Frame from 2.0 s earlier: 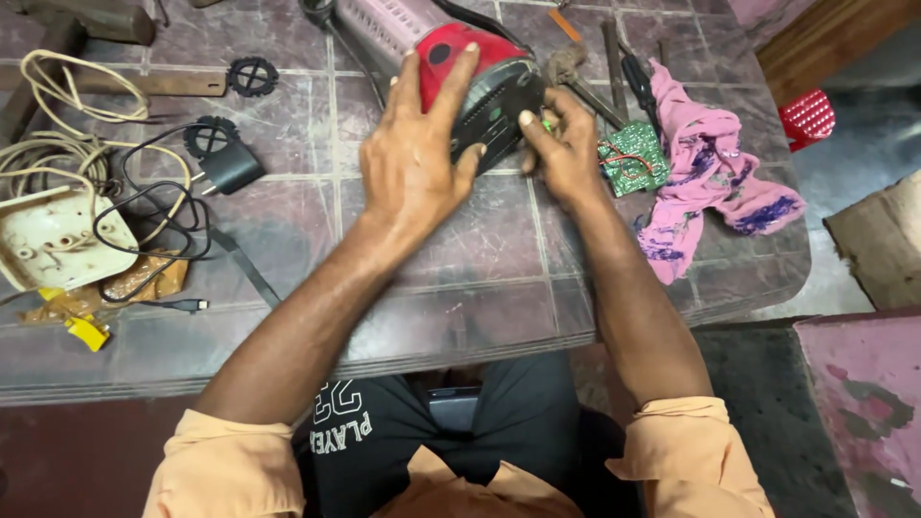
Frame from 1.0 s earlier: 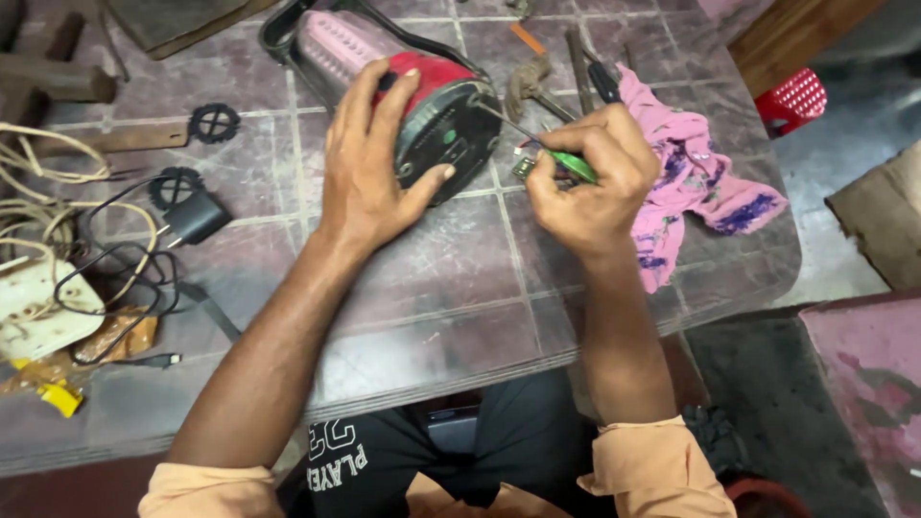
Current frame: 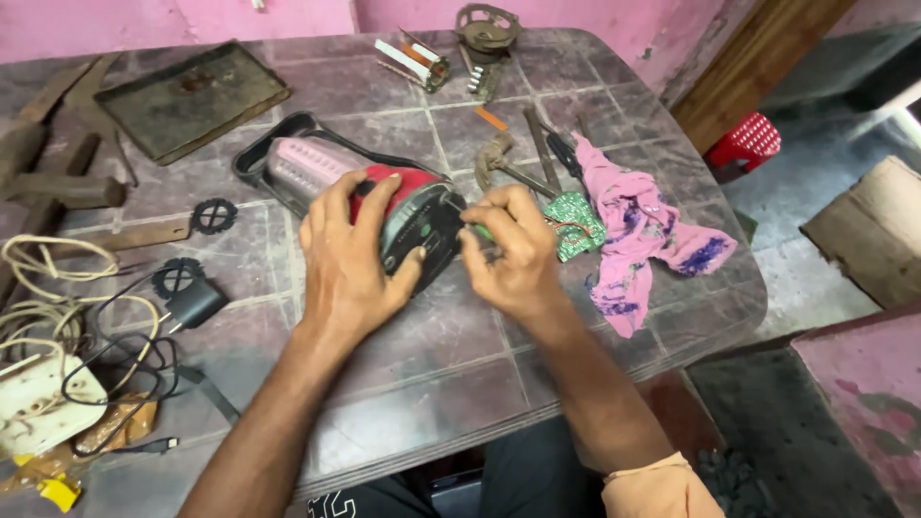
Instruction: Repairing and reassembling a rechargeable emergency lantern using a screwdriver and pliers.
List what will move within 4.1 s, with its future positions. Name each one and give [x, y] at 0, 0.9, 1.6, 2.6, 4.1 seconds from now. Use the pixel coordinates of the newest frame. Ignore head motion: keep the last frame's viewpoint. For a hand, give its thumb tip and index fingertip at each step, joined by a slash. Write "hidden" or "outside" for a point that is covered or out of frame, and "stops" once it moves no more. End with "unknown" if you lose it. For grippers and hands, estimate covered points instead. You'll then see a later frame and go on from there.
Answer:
red lantern with clear dome and black handle: [353, 187] [342, 198] [338, 198] stops
green-handled screwdriver: [476, 226] [459, 215] [455, 212] [437, 287] [427, 281]
right hand: [462, 231]/[468, 214] [477, 229]/[456, 206] [462, 223]/[444, 203] [453, 305]/[444, 293] [418, 263]/[402, 260]

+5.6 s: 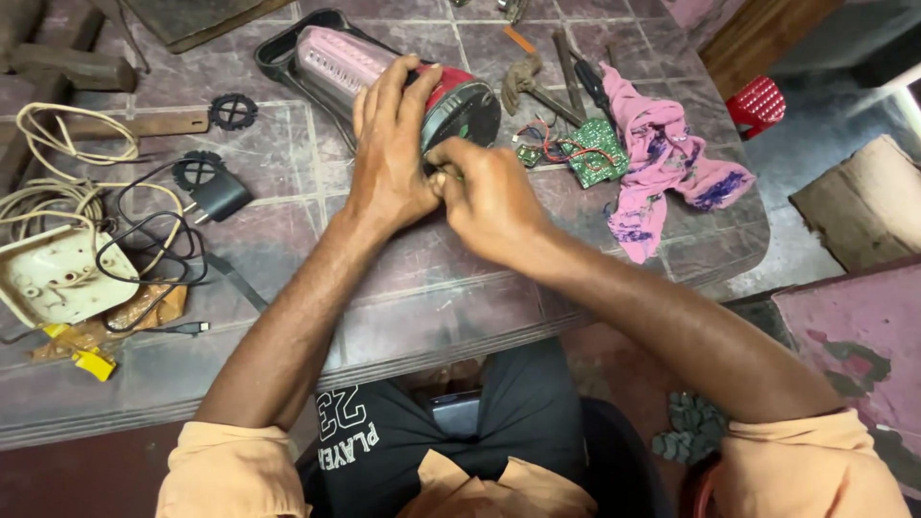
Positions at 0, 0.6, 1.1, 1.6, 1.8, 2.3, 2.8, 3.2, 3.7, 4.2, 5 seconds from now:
green-handled screwdriver: [439, 168] [438, 169] [437, 170] [437, 171] [437, 172] [437, 173] [496, 236] [493, 227] [455, 208] [468, 219] [535, 185]
left hand: [453, 164]/[430, 67] [451, 154]/[431, 65] [451, 171]/[426, 69] [444, 159]/[430, 69] [441, 149]/[428, 72] [457, 163]/[424, 68] stops
right hand: [445, 176]/[431, 161] [454, 203]/[442, 171] [451, 187]/[432, 158] [455, 182]/[440, 161] [448, 194]/[443, 168] [441, 178]/[432, 163] [496, 247]/[497, 228] [494, 230]/[493, 221] [474, 231]/[453, 203] [464, 206]/[454, 199] [535, 189]/[534, 177]

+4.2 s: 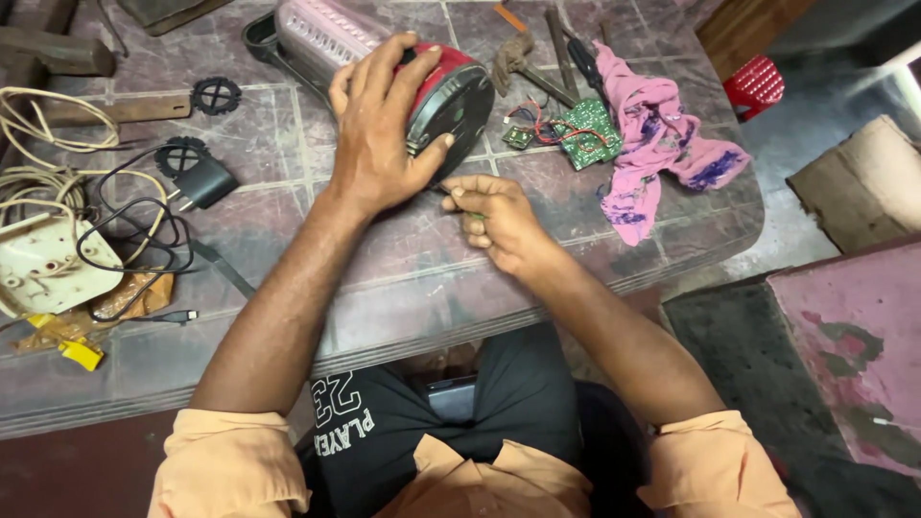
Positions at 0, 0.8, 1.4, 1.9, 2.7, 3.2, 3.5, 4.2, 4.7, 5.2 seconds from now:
red lantern with clear dome and black handle: [371, 65] [388, 66] [387, 70] [386, 71] [388, 71] [424, 63] [497, 83] [450, 94] [447, 91] [447, 87]
green-handled screwdriver: [463, 206] [532, 171] [503, 149] [509, 149] [520, 161] [569, 110] [594, 112] [527, 122] [534, 122] [525, 123]
left hand: [450, 146]/[430, 53] [446, 145]/[430, 52] [445, 147]/[431, 53] [447, 153]/[434, 57] [442, 150]/[434, 56] [450, 175]/[473, 92] [506, 250]/[541, 171] [452, 153]/[374, 22] [444, 147]/[387, 38] [415, 122]/[389, 85]
right hand: [460, 193]/[449, 186] [532, 175]/[531, 162] [514, 168]/[505, 148] [505, 151]/[495, 139] [507, 164]/[507, 150] [555, 91]/[549, 98] [553, 97]/[503, 77] [469, 168]/[493, 108] [494, 135]/[492, 83] [480, 162]/[480, 93]

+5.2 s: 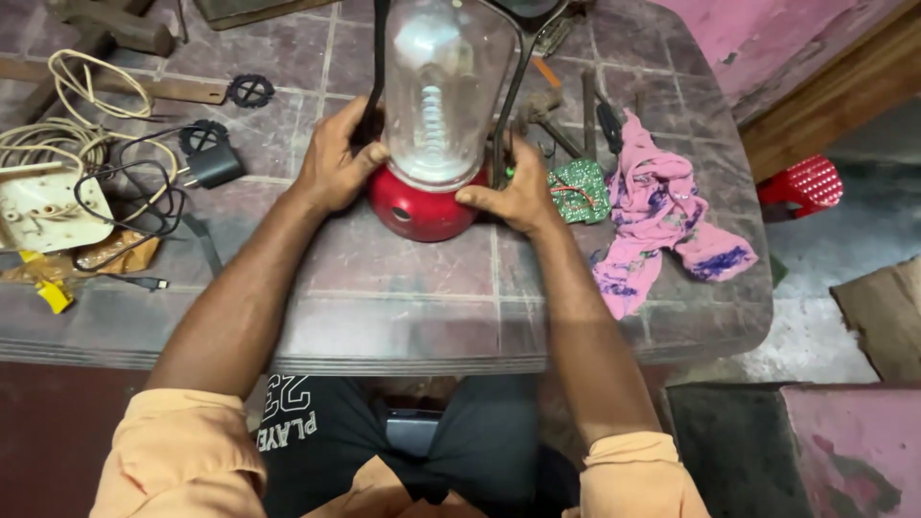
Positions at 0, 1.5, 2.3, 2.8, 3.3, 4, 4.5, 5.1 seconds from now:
green-handled screwdriver: [511, 170] [516, 172] [512, 169] [500, 163] [501, 166] [498, 153] [502, 160] [512, 150]
left hand: [387, 150]/[384, 110] [381, 126]/[394, 94] [387, 108]/[363, 68] unknown
right hand: [456, 199]/[475, 133] [465, 201]/[488, 152] [463, 191]/[485, 153] [450, 188]/[469, 138] [445, 189]/[468, 144] [446, 181]/[465, 128] [451, 189]/[470, 133] [457, 181]/[478, 116]

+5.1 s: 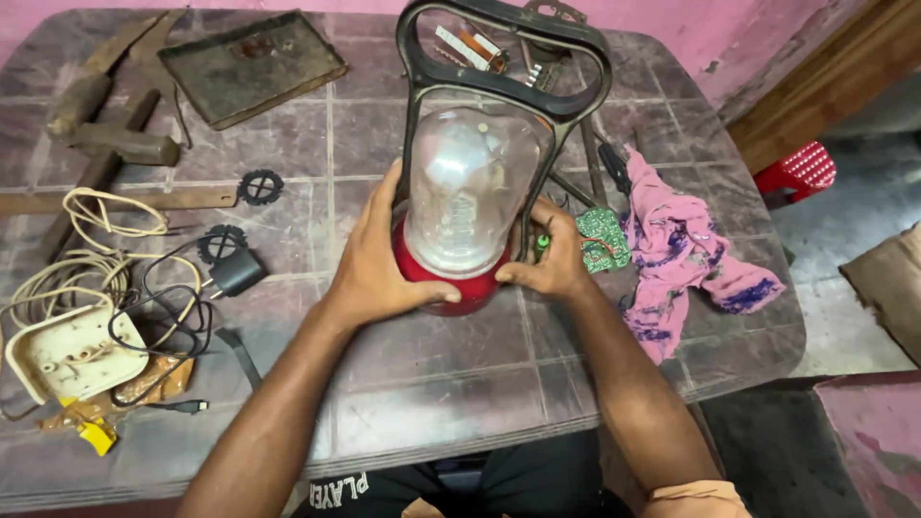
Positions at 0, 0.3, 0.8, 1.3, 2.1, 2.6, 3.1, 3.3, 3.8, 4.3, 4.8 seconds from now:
red lantern with clear dome and black handle: [460, 213] [455, 210] [471, 191] [470, 190] [470, 190] [470, 188] [468, 188] [469, 186] [467, 186] [462, 185] [412, 149]
green-handled screwdriver: [543, 237] [547, 239] [559, 222] [551, 215] [544, 219] [539, 218] [540, 219] [541, 216] [539, 217] [538, 218] [546, 219]
left hand: [457, 299]/[390, 159] [454, 286]/[393, 190] [461, 244]/[394, 161] [426, 128]/[436, 140] [481, 199]/[456, 121] [494, 210]/[434, 100] [391, 80]/[438, 95] [402, 81]/[446, 112] [404, 106]/[424, 134] [463, 277]/[419, 174] [420, 213]/[390, 153]
right hand: [493, 278]/[501, 205] [482, 269]/[510, 197] [512, 232]/[520, 194] [524, 210]/[524, 181] [485, 259]/[517, 184] [485, 256]/[509, 187] [515, 219]/[520, 175] [512, 218]/[520, 174] [503, 237]/[519, 176] [488, 274]/[525, 174] [503, 235]/[544, 160]

